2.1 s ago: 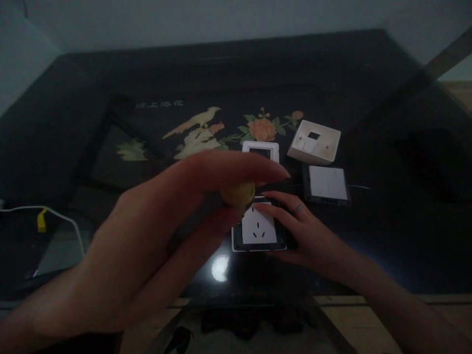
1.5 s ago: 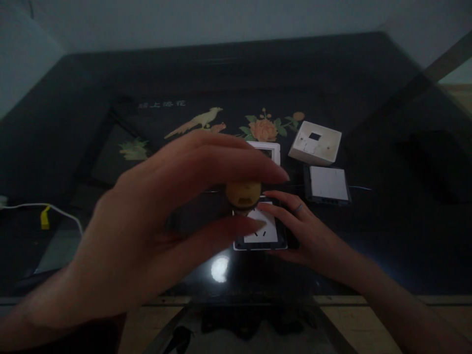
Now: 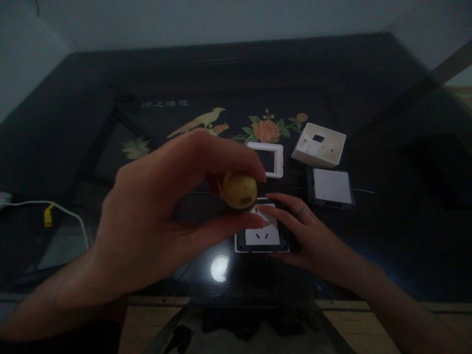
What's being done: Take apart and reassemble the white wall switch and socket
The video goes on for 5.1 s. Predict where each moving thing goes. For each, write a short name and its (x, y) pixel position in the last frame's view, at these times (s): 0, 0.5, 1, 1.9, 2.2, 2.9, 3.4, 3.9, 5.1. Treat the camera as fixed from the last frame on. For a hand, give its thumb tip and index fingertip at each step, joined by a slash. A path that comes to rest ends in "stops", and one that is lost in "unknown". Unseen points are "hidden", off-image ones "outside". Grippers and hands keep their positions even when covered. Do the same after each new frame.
yellow and black screwdriver: hidden hidden hidden hidden (167, 108) (212, 160) (208, 161) (205, 160) (200, 165)
white switch cover frame: (265, 160) (265, 160) (265, 160) (265, 160) (265, 160) (265, 160) (265, 160) (262, 160) (277, 141)
left hand: (262, 215)/(255, 182) (264, 230)/(284, 196) (257, 212)/(255, 189) (211, 201)/(211, 172) (170, 130)/(155, 108) (213, 170)/(214, 159) (210, 169)/(214, 160) (204, 165)/(211, 159) (250, 171)/(249, 169)
right hand: (273, 247)/(258, 209) (273, 248)/(258, 209) (274, 248)/(259, 209) (274, 248)/(257, 208) (274, 251)/(257, 208) (273, 249)/(257, 208) (296, 194)/(283, 178) (268, 173)/(269, 171) (282, 145)/(283, 148)

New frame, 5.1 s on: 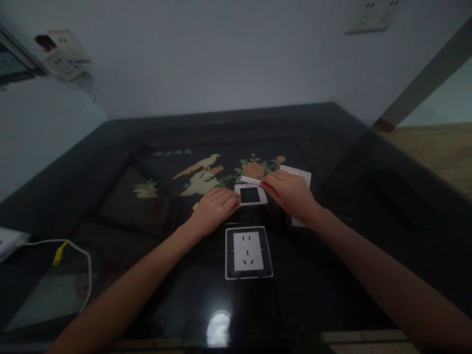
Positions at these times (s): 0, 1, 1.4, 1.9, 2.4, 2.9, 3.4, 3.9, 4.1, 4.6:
white socket cover frame: (251, 195) (238, 197) (237, 196) (241, 196) (243, 208) (249, 252) stops
white switch cover frame: (255, 182) (251, 195) stops
left hand: (239, 204)/(238, 203) (219, 181)/(214, 174) (217, 179)/(213, 175) (218, 178)/(219, 175) (232, 229)/(233, 188) (240, 281)/(241, 231) (237, 284)/(240, 229) (239, 284)/(241, 228) (239, 284)/(240, 229) (237, 277)/(240, 230)
right hand: (262, 184)/(263, 185) (256, 203)/(255, 209) (252, 219)/(242, 172) (257, 216)/(248, 187) (253, 228)/(247, 194) (265, 275)/(252, 240) (266, 281)/(252, 240) (264, 288)/(251, 233) (262, 275)/(253, 228) (262, 275)/(252, 229)

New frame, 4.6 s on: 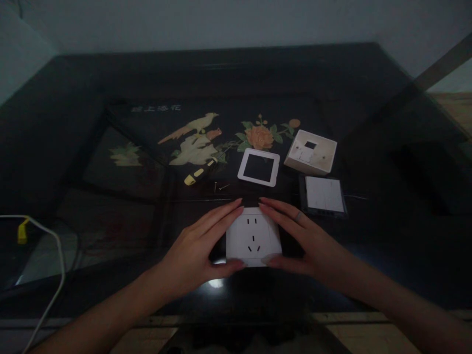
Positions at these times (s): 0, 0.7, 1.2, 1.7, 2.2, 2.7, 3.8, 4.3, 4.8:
white socket cover frame: (254, 237) (253, 237) (253, 235) (253, 235) (252, 233) (254, 235) (254, 235) (253, 237) (252, 248)
left hand: (239, 260)/(244, 211) (241, 262)/(245, 211) (243, 258)/(245, 209) (240, 256)/(246, 209) (242, 257)/(247, 207) (239, 254)/(245, 205) (235, 259)/(239, 205) (233, 258)/(236, 202) (239, 259)/(233, 202)

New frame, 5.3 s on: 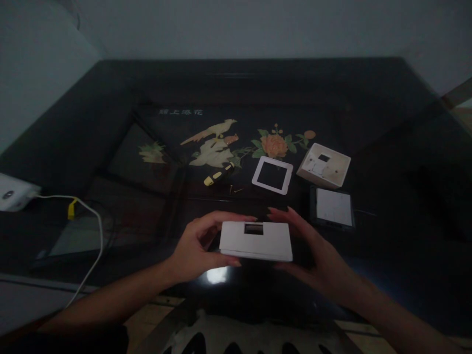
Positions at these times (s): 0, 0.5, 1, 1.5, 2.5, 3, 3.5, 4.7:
five-hole socket in white box: (256, 241) (257, 255) (258, 242) (362, 195) (347, 156) (344, 146) stops
white socket cover frame: (256, 257) (256, 270) (258, 247) (372, 194) (352, 153) (347, 143) stops
open white mounting box: (324, 165) (324, 165) (324, 165) (324, 165) (324, 165) (304, 170) (308, 167) (268, 230)
left hand: (243, 267)/(245, 221) (241, 280)/(244, 231) (244, 223)/(242, 208) (298, 172)/(303, 169) (321, 220)/(324, 193) (291, 176)/(302, 156) (293, 182)/(316, 143) (255, 255)/(269, 202)
right hand: (277, 259)/(286, 210) (286, 252)/(272, 232) (272, 268)/(268, 231) (350, 221)/(389, 164) unknown

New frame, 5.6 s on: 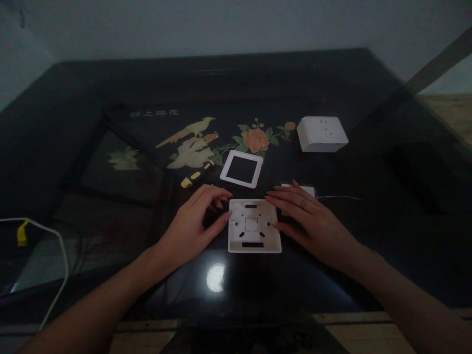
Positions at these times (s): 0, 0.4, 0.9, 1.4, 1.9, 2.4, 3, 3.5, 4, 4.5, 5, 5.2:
yellow and black screwdriver: (201, 171) (201, 171) (201, 171) (201, 171) hidden hidden (341, 176) (326, 184) (314, 191) (300, 188) (292, 176) (270, 188)
open white mounting box: (254, 225) (253, 227) (255, 234) (255, 238) stops
dark switch module with white rockers: (296, 200) (296, 200) (298, 203) (303, 183) (205, 184) (180, 168) (212, 196) (216, 200) (216, 202) (216, 198) (205, 189) (207, 191)
left hand: (226, 212)/(230, 198) (228, 216)/(235, 206) (232, 221)/(243, 207) (234, 221)/(244, 207) (202, 181)/(200, 168) (175, 166)/(158, 146) (213, 194)/(208, 175) (222, 203)/(212, 182) (221, 201)/(209, 183) (220, 194)/(209, 182) (211, 185)/(199, 172) (212, 187)/(200, 173)
right hand: (275, 222)/(263, 201) (287, 213)/(279, 185) (303, 227)/(287, 180) (298, 207)/(302, 164) (213, 191)/(197, 147) (196, 175)/(192, 168) (311, 194)/(355, 131) unknown

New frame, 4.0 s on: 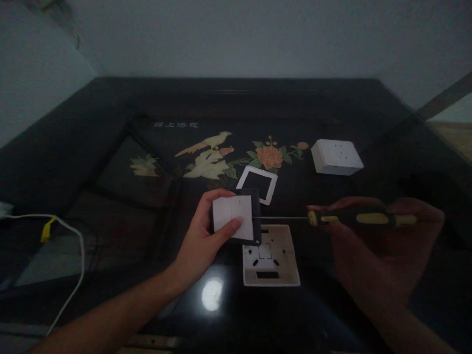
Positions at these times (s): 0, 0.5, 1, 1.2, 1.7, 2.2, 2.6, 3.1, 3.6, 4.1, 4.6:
yellow and black screwdriver: (339, 218) (322, 213) (310, 198) (286, 208) (281, 209) (278, 210) (275, 210) (275, 210) (275, 210) (275, 210) (283, 208)
dark switch module with white rockers: (235, 217) (236, 214) (226, 204) (228, 206) (243, 221) (260, 231) (256, 227) (263, 246) (268, 254) stops
small white rocker cap: hidden hidden hidden hidden hidden (271, 229) (306, 191) (301, 194) stops
left hand: (241, 217)/(229, 198) (241, 211)/(229, 197) (234, 201)/(220, 187) (234, 203)/(221, 188) (247, 225)/(238, 200) (259, 246)/(256, 207) (263, 264)/(247, 196) (266, 279)/(256, 217) (271, 282)/(263, 219) (250, 221)/(262, 214) (281, 216)/(286, 208)
right hand: (326, 223)/(388, 210) (318, 219)/(365, 210) (318, 196)/(332, 189) (291, 206)/(300, 200) (283, 212)/(284, 208) (271, 253)/(265, 224) (301, 207)/(306, 187) (298, 207)/(297, 192) (277, 281)/(265, 234) (275, 287)/(261, 239) (273, 294)/(263, 241)

